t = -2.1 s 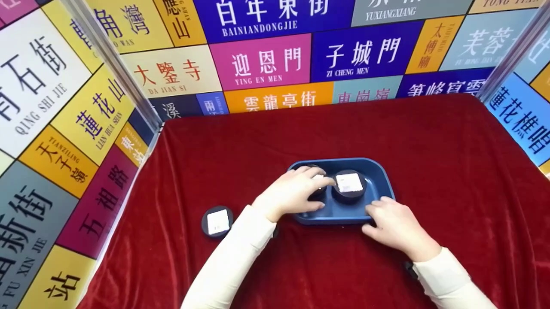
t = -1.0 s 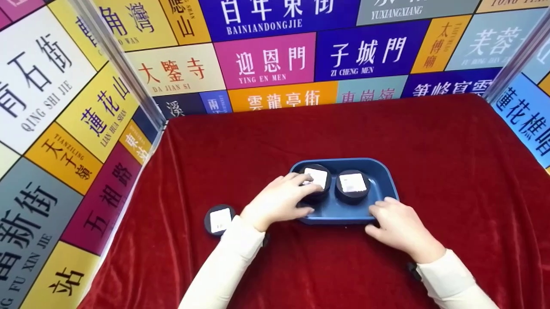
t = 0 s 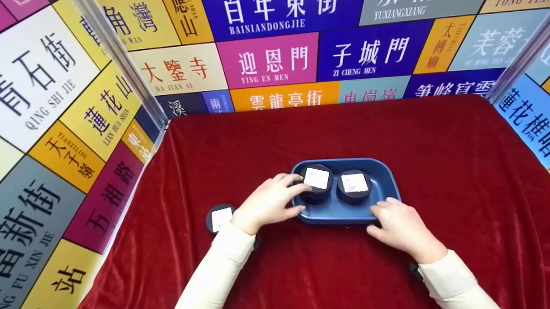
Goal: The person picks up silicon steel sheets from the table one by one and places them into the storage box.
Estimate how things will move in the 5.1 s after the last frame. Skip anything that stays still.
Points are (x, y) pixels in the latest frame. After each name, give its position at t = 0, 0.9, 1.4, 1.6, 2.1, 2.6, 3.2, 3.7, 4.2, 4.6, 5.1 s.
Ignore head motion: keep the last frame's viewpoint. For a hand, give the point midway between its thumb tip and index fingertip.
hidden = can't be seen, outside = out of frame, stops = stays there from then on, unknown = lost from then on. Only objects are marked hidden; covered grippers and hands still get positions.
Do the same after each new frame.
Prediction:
left hand: (313, 194) (300, 192) (288, 192) (284, 194) (274, 199) (264, 206) (255, 209) (251, 211) (249, 214) stops

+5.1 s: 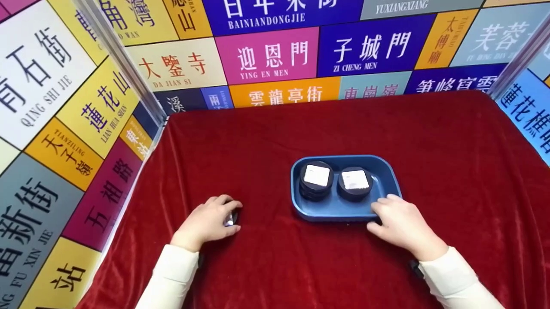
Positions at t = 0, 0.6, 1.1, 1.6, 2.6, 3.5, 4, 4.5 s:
round black silicon steel sheet with white label: (225, 216) (231, 211) (237, 210) (244, 207) (252, 203) (259, 201) (264, 197) (268, 194)
left hand: (246, 213) (251, 209) (257, 208) (264, 206) (272, 203) (277, 199) (281, 196) (287, 192)

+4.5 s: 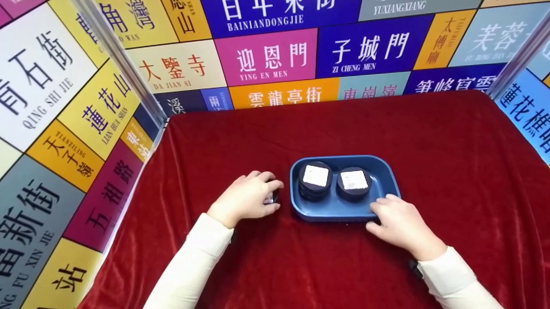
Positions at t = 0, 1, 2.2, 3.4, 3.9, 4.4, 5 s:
round black silicon steel sheet with white label: (266, 194) (280, 186) (302, 184) (331, 180) (341, 180) (345, 179) (352, 178)
left hand: (286, 192) (300, 186) (321, 185) (351, 181) (362, 180) (365, 181) (371, 181)

